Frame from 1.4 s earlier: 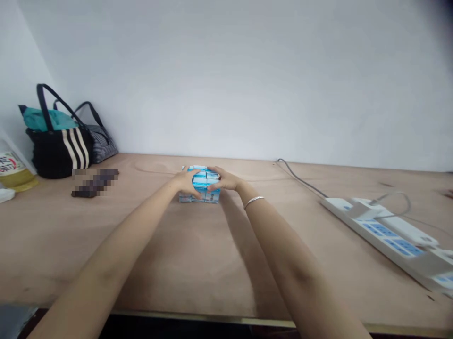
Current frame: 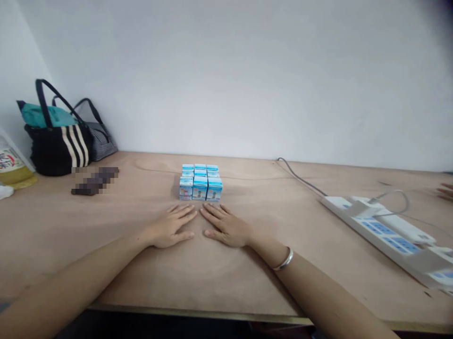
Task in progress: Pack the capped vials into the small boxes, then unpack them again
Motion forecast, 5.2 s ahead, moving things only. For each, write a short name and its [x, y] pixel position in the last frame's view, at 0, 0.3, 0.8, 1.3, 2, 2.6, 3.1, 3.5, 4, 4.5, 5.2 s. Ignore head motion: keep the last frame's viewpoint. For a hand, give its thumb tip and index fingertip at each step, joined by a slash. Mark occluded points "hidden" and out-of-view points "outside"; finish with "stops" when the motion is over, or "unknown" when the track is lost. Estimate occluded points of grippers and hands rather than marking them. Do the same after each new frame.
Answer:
small blue and white box: [186, 188] [186, 188] [186, 193] [199, 210] [197, 217] [197, 217] [192, 218] [190, 217] [189, 217] [189, 215] [193, 212]
pink-capped vial: hidden hidden hidden hidden hidden hidden hidden [215, 212] [227, 200] stops
key ring with yellow tab: hidden hidden hidden hidden hidden hidden hidden hidden [211, 213] [218, 217] [234, 210]
left hand: [192, 232]/[198, 210] [190, 201]/[186, 178] [188, 199]/[179, 183] [199, 218]/[198, 197] [200, 224]/[198, 193] [199, 224]/[197, 193] [199, 225]/[197, 203] [195, 225]/[195, 209] [191, 227]/[194, 202] [189, 217]/[189, 208] [185, 221]/[186, 201]
right hand: [205, 233]/[199, 210] [205, 233]/[200, 210] [206, 227]/[202, 210] [198, 207]/[197, 199] [200, 207]/[199, 208] [210, 212]/[206, 209] [204, 222]/[204, 224] [222, 212]/[224, 213] [232, 196]/[232, 195] [224, 227]/[227, 229] [217, 203]/[218, 200]

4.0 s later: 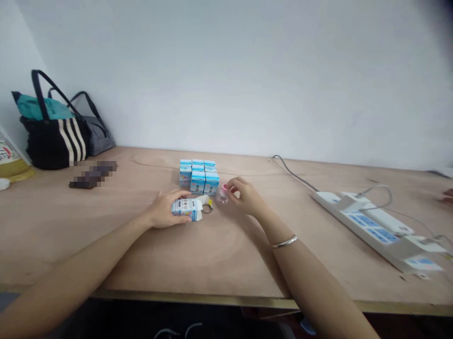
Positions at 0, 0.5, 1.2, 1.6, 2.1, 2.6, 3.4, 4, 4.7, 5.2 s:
small blue and white box: [187, 209] [187, 207] [191, 204] [196, 208] [197, 209] [194, 215] [189, 215] [151, 188] [147, 193] [147, 193]
small blue and white box: [185, 176] [185, 176] [185, 176] [185, 176] [185, 176] [185, 176] [185, 176] [185, 176] [187, 177] [198, 209]
key ring with yellow tab: [208, 206] [215, 209] [230, 204] [239, 200] stops
left hand: [189, 219]/[191, 196] [187, 210]/[186, 201] [183, 213]/[184, 195] [187, 202]/[187, 197] [178, 203]/[187, 196] [185, 221]/[195, 218] [182, 202]/[185, 199] [161, 194]/[158, 183] [183, 182]/[187, 174] [196, 209]/[196, 196]
right hand: [229, 190]/[229, 189] [220, 220]/[223, 221] [214, 196]/[215, 194] [198, 215]/[200, 206] [200, 218]/[202, 209] [204, 224]/[198, 221] [203, 207]/[203, 196] [199, 218]/[197, 209] [200, 220]/[197, 211] [199, 210]/[197, 192]

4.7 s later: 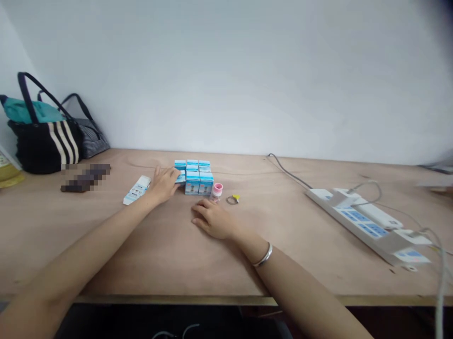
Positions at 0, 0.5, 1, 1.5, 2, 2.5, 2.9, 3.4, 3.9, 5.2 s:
small blue and white box: [180, 178] [190, 210] [196, 212] [194, 214] [195, 214] [195, 214] [185, 211] [182, 212] [181, 211] [192, 215]
pink-capped vial: hidden hidden [197, 202] [195, 203] [193, 204] [194, 203] [199, 201] [204, 198] [205, 193] [204, 190]
left hand: [177, 183]/[181, 174] [189, 209]/[189, 196] [194, 215]/[187, 193] [196, 218]/[198, 193] [191, 217]/[191, 202] [193, 215]/[191, 204] [192, 216]/[191, 206] [187, 216]/[187, 205] [186, 216]/[190, 200] [186, 221]/[188, 199]
right hand: [194, 220]/[192, 212] [192, 211]/[190, 192] [201, 186]/[200, 192] [198, 207]/[196, 201] [200, 203]/[198, 201] [201, 204]/[193, 202] [196, 215]/[195, 218] [214, 192]/[213, 195] [207, 186]/[208, 186] [207, 199]/[210, 199]

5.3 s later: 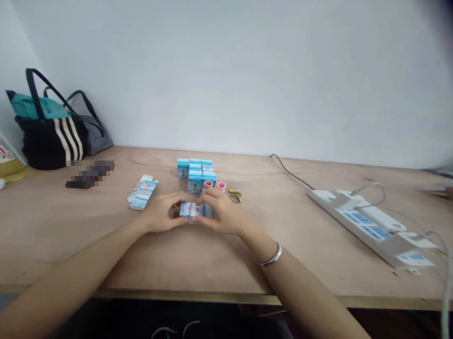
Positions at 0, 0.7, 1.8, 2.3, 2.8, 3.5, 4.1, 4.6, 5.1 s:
small blue and white box: [195, 212] [196, 207] [190, 217] [143, 186] [143, 188] stops
small blue and white box: [195, 182] [195, 182] [195, 182] [195, 182] [195, 182] [196, 180] [196, 209] [199, 211] [197, 213]
left hand: [188, 220]/[191, 201] [180, 204]/[188, 195] [186, 206]/[187, 207] [134, 188]/[132, 178] unknown
right hand: [196, 214]/[201, 206] [197, 217]/[202, 209] [201, 208]/[201, 205] [198, 212]/[197, 201] [199, 214]/[196, 204] [197, 219]/[194, 212] [194, 210]/[196, 192] [208, 186]/[210, 178] [196, 208]/[196, 200]

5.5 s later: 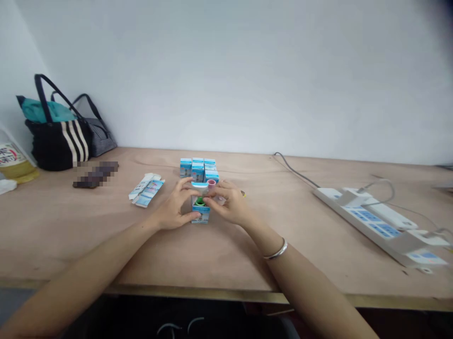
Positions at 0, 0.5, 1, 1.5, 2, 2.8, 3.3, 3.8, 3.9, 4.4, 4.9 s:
small blue and white box: [200, 211] [201, 213] [194, 211] [188, 211] [188, 209] [190, 206] [196, 210] [198, 207] [199, 208] [195, 214] [194, 218]
green-capped vial: [200, 202] [200, 201] [212, 201] [222, 202] [221, 199] [223, 193] stops
key ring with yellow tab: hidden hidden hidden [226, 211] [226, 211] [239, 212] [241, 208] stops
left hand: [197, 212]/[200, 195] [197, 213]/[197, 201] [195, 210]/[199, 203] [191, 211]/[197, 202] [191, 214]/[198, 198] [190, 217]/[195, 197] [193, 217]/[196, 198] [182, 201]/[191, 195] [186, 207]/[193, 196] [187, 223]/[197, 217] [188, 207]/[194, 202]
right hand: [206, 197]/[208, 201] [204, 202]/[202, 202] [202, 210]/[205, 215] [227, 198]/[232, 201] [225, 197]/[224, 199] [220, 191]/[223, 186] [199, 220]/[208, 215] [202, 217]/[205, 210] [202, 218]/[200, 206] [204, 223]/[193, 216] [206, 206]/[205, 206]

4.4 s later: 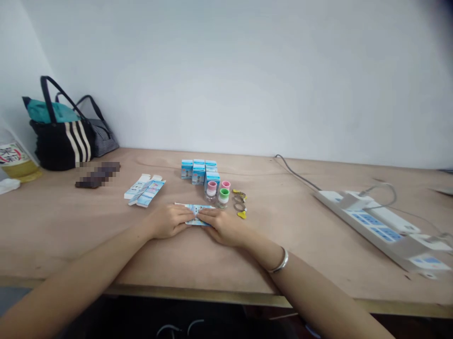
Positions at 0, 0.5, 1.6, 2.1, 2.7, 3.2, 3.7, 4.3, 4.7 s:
small blue and white box: [196, 215] [195, 219] [147, 190] [130, 193] stops
small blue and white box: [187, 169] [187, 169] [187, 169] [187, 169] [183, 196] [194, 201] [197, 204] [197, 206] [193, 209]
green-capped vial: [224, 197] [224, 197] [224, 197] [224, 197] [226, 190] [230, 191] stops
left hand: [188, 224]/[197, 219] [189, 209]/[195, 203] [150, 182]/[148, 177] [187, 171]/[188, 159] [183, 200]/[187, 186] [193, 207]/[193, 188] [198, 208]/[195, 191] [196, 212]/[194, 186] [195, 211]/[194, 187]
right hand: [205, 225]/[194, 217] [207, 208]/[206, 207] [203, 217]/[202, 201] [206, 216]/[205, 211] [205, 208]/[206, 199] [209, 202]/[209, 199] [196, 202]/[196, 192] [199, 194]/[197, 192] [206, 204]/[205, 206]

